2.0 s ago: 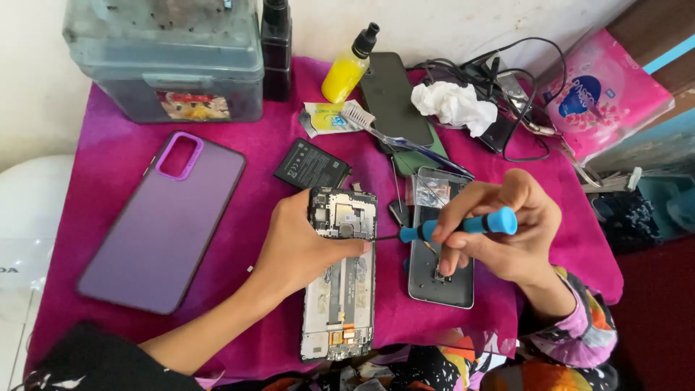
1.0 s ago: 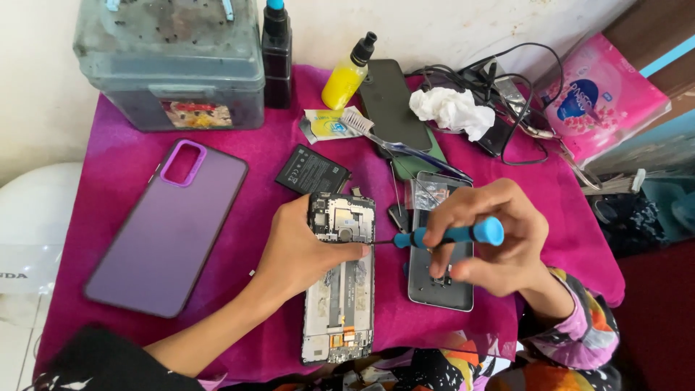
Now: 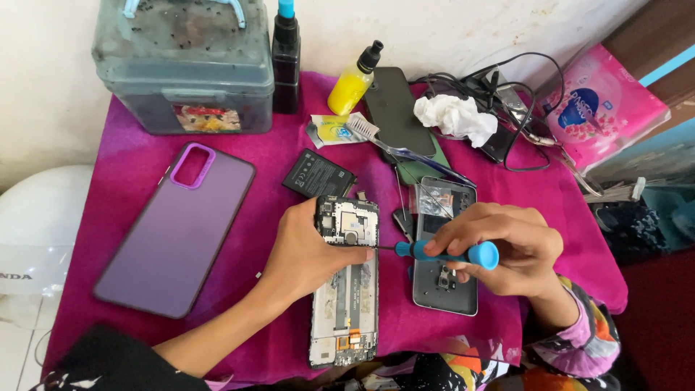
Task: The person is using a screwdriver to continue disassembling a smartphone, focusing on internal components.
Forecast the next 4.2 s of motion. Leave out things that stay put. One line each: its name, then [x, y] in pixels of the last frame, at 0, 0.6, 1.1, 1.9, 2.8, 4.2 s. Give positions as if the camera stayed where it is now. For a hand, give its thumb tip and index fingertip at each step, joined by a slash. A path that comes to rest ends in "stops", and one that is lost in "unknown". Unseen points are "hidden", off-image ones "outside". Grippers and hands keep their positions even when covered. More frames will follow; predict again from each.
blue precision screwdriver: [439, 252] [441, 247] [448, 236] stops
right hand: [448, 264]/[453, 253] [439, 262]/[459, 244] [437, 246]/[452, 230] [447, 246]/[448, 235] [434, 248]/[453, 231] [437, 249]/[447, 234]

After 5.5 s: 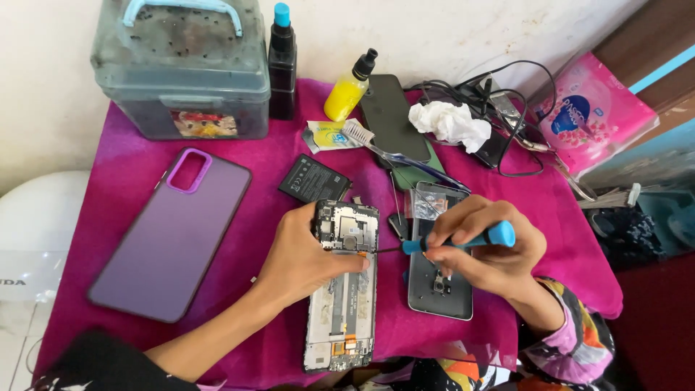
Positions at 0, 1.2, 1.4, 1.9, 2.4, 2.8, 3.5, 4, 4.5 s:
opened smartphone chassis: [343, 285] [356, 248] [342, 217] [406, 221] [406, 233] [414, 243] [404, 215] [404, 210] [382, 200]
blue precision screwdriver: [450, 241] [520, 184] [448, 207] [491, 182] [479, 180] [479, 160] [473, 149] [473, 147] [516, 187]
left hand: [363, 263]/[353, 233] [358, 218]/[344, 201] [329, 192]/[309, 186] [351, 220]/[360, 204] [362, 240]/[366, 224] [380, 277]/[385, 222] [383, 265]/[381, 223] [383, 261]/[388, 226] [366, 252]/[368, 217]
right hand: [429, 254]/[456, 241] [535, 164]/[499, 158] [425, 234]/[412, 187] [466, 200]/[459, 179] [456, 206]/[451, 192] [445, 186]/[457, 176] [448, 173]/[451, 170] [484, 157]/[452, 152] [503, 195]/[503, 188]

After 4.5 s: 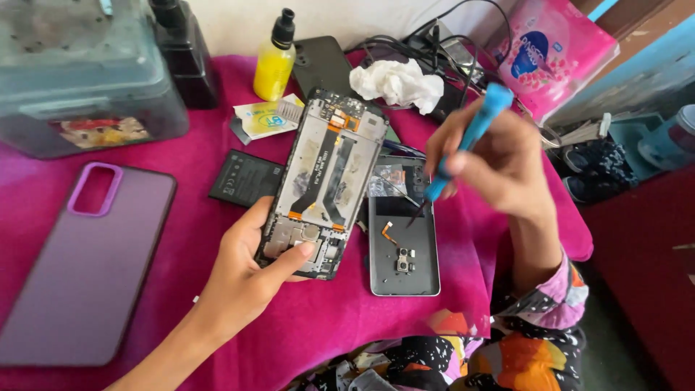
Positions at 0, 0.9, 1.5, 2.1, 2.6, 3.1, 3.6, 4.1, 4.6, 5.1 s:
opened smartphone chassis: [324, 184] [329, 183] [332, 187] [335, 192] [333, 195] [333, 197] [332, 197] [318, 194] stops
blue precision screwdriver: [462, 150] [420, 248] [452, 187] [414, 167] [415, 173] [413, 176] [421, 184] [379, 245] [360, 229] [358, 246]
right hand: [448, 161]/[449, 152] [404, 278]/[411, 254] [455, 193]/[452, 183] [425, 162]/[419, 157] [425, 169]/[420, 165] [420, 174]/[416, 168] [425, 186]/[425, 179] [339, 277]/[358, 248] [375, 234]/[357, 222] [392, 251]/[370, 238]

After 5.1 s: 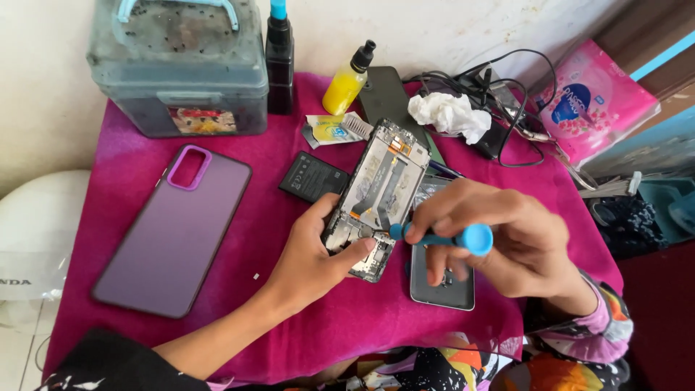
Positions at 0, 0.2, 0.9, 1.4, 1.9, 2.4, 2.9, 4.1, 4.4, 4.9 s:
blue precision screwdriver: [432, 236] [447, 240] [434, 230] [438, 221] [443, 226] [435, 235] [440, 241] [442, 229] [435, 206] [442, 227]
right hand: [461, 244]/[445, 229] [453, 259]/[486, 229] [471, 253]/[436, 206] [447, 248]/[431, 208] [442, 242]/[502, 224] [454, 248]/[455, 227] [428, 255]/[446, 236] [424, 249]/[463, 158] [464, 232]/[437, 185] [449, 242]/[446, 226]

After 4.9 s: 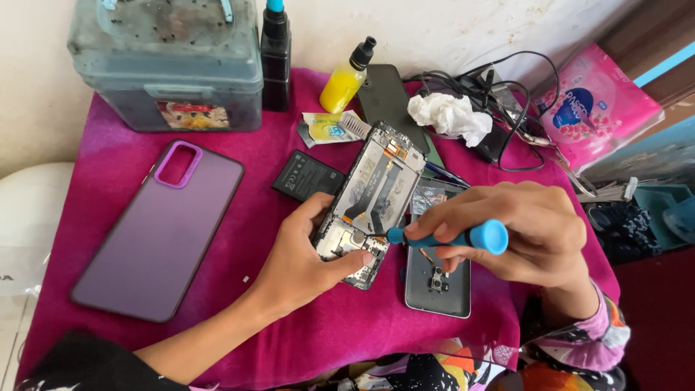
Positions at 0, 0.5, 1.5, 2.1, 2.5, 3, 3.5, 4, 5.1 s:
blue precision screwdriver: [439, 237] [439, 237] [442, 253] [449, 252] [444, 250] [443, 274] [449, 270] [462, 232] [449, 262]
left hand: [372, 254]/[357, 214] [372, 255]/[358, 214] [323, 199]/[331, 231] [326, 200]/[334, 229] [333, 205]/[337, 236] [334, 206]/[343, 234] [338, 209]/[348, 233] [366, 247]/[355, 219] [376, 258]/[354, 220]
right hand: [446, 253]/[443, 235] [431, 255]/[440, 230] [423, 274]/[456, 245] [434, 280]/[459, 256] [463, 257]/[445, 257] [480, 295]/[447, 272] [433, 297]/[464, 261] [435, 256]/[449, 220] [427, 284]/[453, 250]

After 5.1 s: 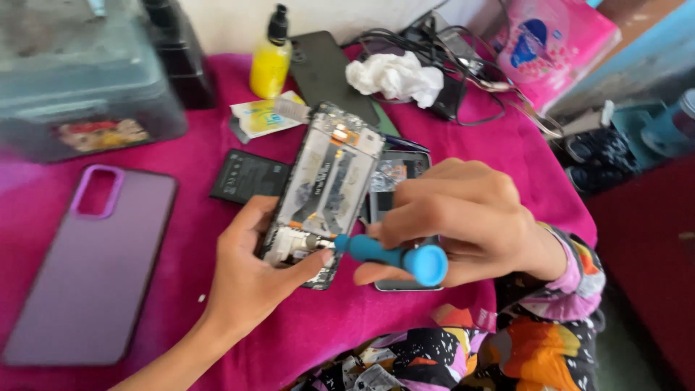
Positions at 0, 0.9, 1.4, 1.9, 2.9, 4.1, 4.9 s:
blue precision screwdriver: [382, 253] [373, 254] [387, 260] [384, 231] [385, 250] [466, 220] [478, 232]
left hand: [329, 251]/[300, 214] [326, 254]/[305, 214] [326, 251]/[305, 214] [322, 251]/[303, 214] [322, 250]/[303, 213] [315, 241]/[299, 217] [319, 251]/[295, 217]
right hand: [363, 282]/[383, 240] [360, 280]/[358, 253] [360, 285]/[374, 250] [360, 262]/[388, 248] [364, 278]/[383, 245] [454, 247]/[471, 196] [488, 238]/[490, 221]

